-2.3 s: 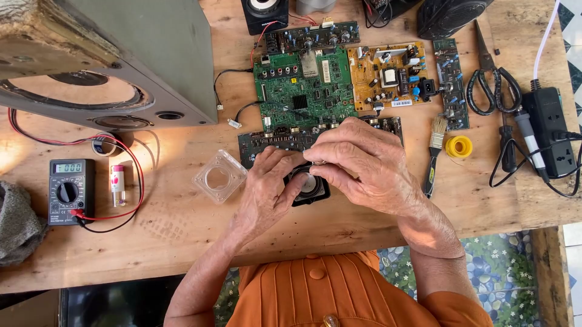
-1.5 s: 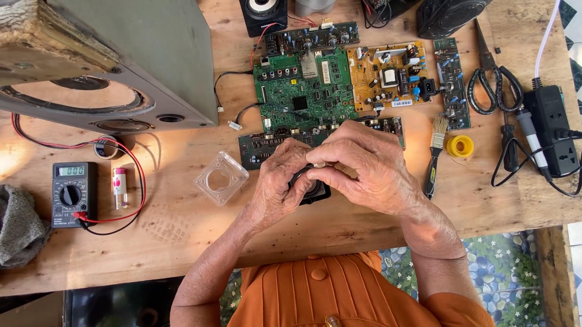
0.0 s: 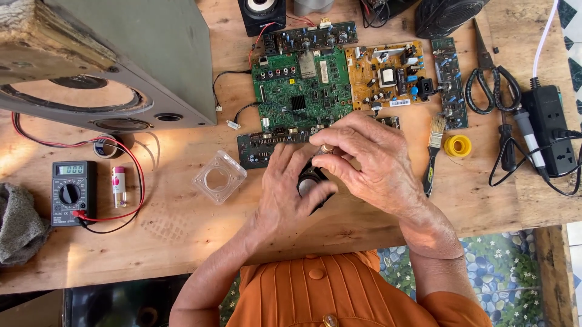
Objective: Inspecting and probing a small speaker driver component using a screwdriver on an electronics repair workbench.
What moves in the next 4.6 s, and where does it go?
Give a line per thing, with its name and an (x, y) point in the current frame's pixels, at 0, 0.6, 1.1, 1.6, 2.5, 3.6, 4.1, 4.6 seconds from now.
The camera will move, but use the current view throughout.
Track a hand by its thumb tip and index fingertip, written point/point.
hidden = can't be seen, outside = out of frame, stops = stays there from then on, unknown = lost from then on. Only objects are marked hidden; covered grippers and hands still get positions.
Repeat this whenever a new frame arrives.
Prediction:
clear-handled tester screwdriver: (323, 152) (334, 150) hidden hidden (329, 165) hidden hidden hidden
left hand: (337, 184)/(320, 149) (327, 206)/(311, 168) (322, 206)/(309, 171) (318, 208)/(306, 163) (324, 172)/(324, 165) (311, 165)/(312, 169) (306, 171)/(310, 166) (316, 169)/(313, 175)
right hand: (317, 153)/(314, 137) (331, 152)/(315, 159) (317, 162)/(303, 177) (318, 162)/(305, 177) (343, 129)/(326, 151) (315, 140)/(293, 140) (306, 151)/(281, 159) (311, 150)/(288, 145)

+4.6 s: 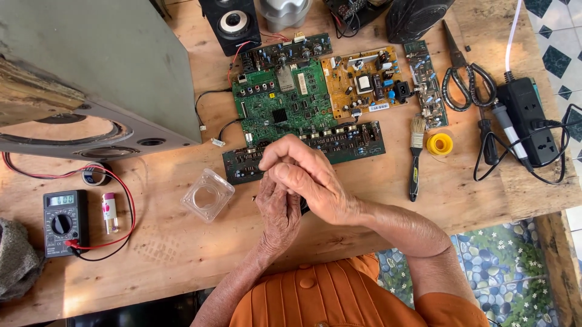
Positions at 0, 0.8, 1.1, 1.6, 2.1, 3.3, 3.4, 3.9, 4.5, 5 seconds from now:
left hand: (297, 181)/(295, 188) (295, 183)/(293, 181) (297, 181)/(297, 187) (295, 183)/(296, 188) (300, 180)/(300, 187) (298, 187)/(296, 180) (300, 187)/(298, 179) (299, 177)/(302, 171) (297, 178)/(297, 182) (294, 177)/(293, 186)
right hand: (281, 167)/(261, 163) (273, 168)/(254, 168) (290, 155)/(272, 146) (280, 190)/(262, 209) (302, 155)/(276, 159) (259, 184)/(243, 162) (252, 194)/(233, 178) (268, 153)/(238, 158) (288, 196)/(295, 154) (280, 188)/(284, 171)

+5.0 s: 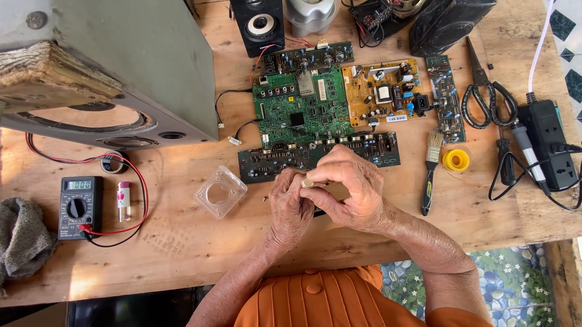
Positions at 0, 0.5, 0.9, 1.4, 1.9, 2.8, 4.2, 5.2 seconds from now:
small black square speaker: (316, 205) (318, 206) (314, 207) (306, 210) (304, 212) (308, 210) (319, 198) (314, 217)
clear-handled tester screwdriver: (306, 183) (313, 177) (316, 182) (315, 178) (327, 180) (314, 184) (319, 179) (364, 189)
left hand: (309, 180)/(308, 190) (314, 189)/(313, 186) (318, 184)/(314, 188) (317, 182)/(315, 178) (323, 184)/(317, 183) (315, 181)/(313, 186) (309, 188)/(319, 175) (332, 183)/(325, 184)
right hand: (300, 190)/(306, 174) (307, 182)/(307, 166) (311, 187)/(310, 166) (320, 173)/(325, 162) (312, 183)/(339, 170) (308, 192)/(322, 171) (330, 177)/(320, 168) (385, 180)/(389, 169)

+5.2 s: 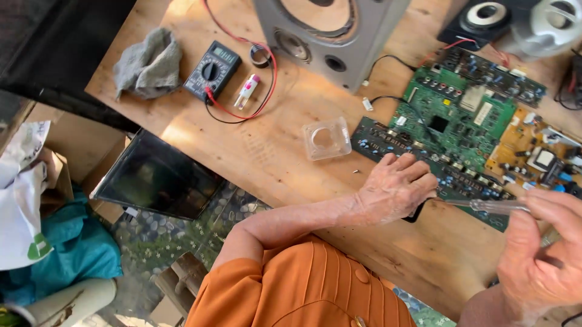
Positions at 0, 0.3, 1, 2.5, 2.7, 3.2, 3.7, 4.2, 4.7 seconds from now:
small black square speaker: (412, 208) (394, 204) (414, 196) (412, 191) (411, 191) (407, 191) (424, 193) (427, 189) (424, 189)
clear-handled tester screwdriver: (486, 206) (474, 198) (489, 207) (430, 198) (429, 198) (427, 199) (423, 200) (420, 198) (417, 199)
left hand: (436, 186)/(426, 183) (410, 181)/(403, 180) (325, 168)/(335, 167) (391, 209)/(386, 168) (391, 210)/(386, 169) (389, 209)/(386, 170) (389, 205)/(396, 180) (407, 200)/(407, 190) (405, 202)/(403, 191)
right hand: (524, 208)/(533, 200) (510, 197)/(517, 189) (511, 203)/(516, 202) (434, 197)/(437, 189) (436, 199)/(437, 190) (434, 198)/(435, 190) (429, 198)/(430, 190) (430, 205)/(428, 195) (430, 208)/(426, 196)

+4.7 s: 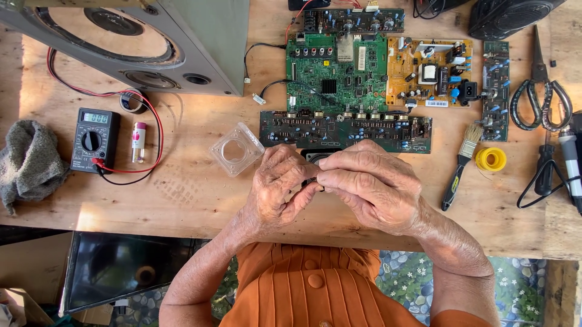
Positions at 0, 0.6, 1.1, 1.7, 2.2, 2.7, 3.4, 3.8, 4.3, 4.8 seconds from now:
small black square speaker: (319, 167) (319, 170) (319, 173) (319, 173) (319, 173) (318, 173) (314, 172) (305, 166) (316, 169) (335, 171)
clear-handled tester screwdriver: (314, 180) (315, 183) (318, 180) (322, 181) (325, 182) hidden hidden hidden (352, 175) (406, 161)
left hand: (316, 183)/(315, 173) (319, 186)/(312, 177) (305, 196)/(300, 192) (307, 186)/(300, 186) (307, 188)/(300, 186) (316, 199)/(315, 176) (334, 203)/(329, 187) (321, 190)/(314, 160) (325, 187)/(323, 153) (347, 171)/(365, 170)
right hand: (328, 185)/(321, 174) (317, 188)/(321, 173) (325, 183)/(317, 171) (321, 189)/(318, 177) (323, 183)/(321, 170) (313, 195)/(309, 181) (344, 194)/(323, 196) (318, 167)/(301, 174) (398, 164)/(375, 167) (416, 217)/(408, 214)

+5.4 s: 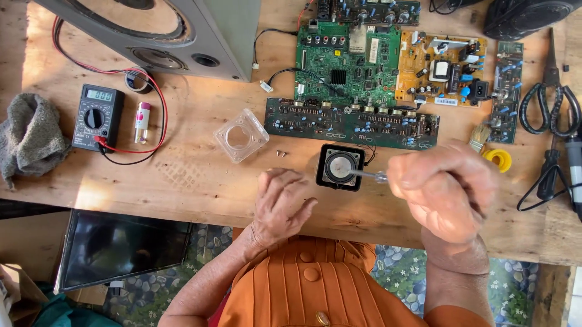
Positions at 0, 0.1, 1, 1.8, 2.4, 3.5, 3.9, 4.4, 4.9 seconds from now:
clear-handled tester screwdriver: (375, 176) (362, 182) (346, 180) (346, 182) (345, 180) (345, 184) (341, 184) (351, 178) (435, 119)
left hand: (316, 200)/(306, 181) (323, 200)/(307, 165) (340, 196)/(321, 146) (340, 195)/(321, 148) (341, 196)/(322, 147) (339, 196)/(322, 147) (334, 196)/(338, 166) (332, 183)/(326, 177) (338, 204)/(324, 145)
right hand: (428, 178)/(407, 181) (414, 173)/(389, 171) (375, 153)/(356, 160) (382, 149)/(359, 156) (385, 141)/(362, 146) (375, 164)/(353, 169) (359, 167)/(345, 172) (319, 184)/(319, 168) (441, 122)/(448, 118)

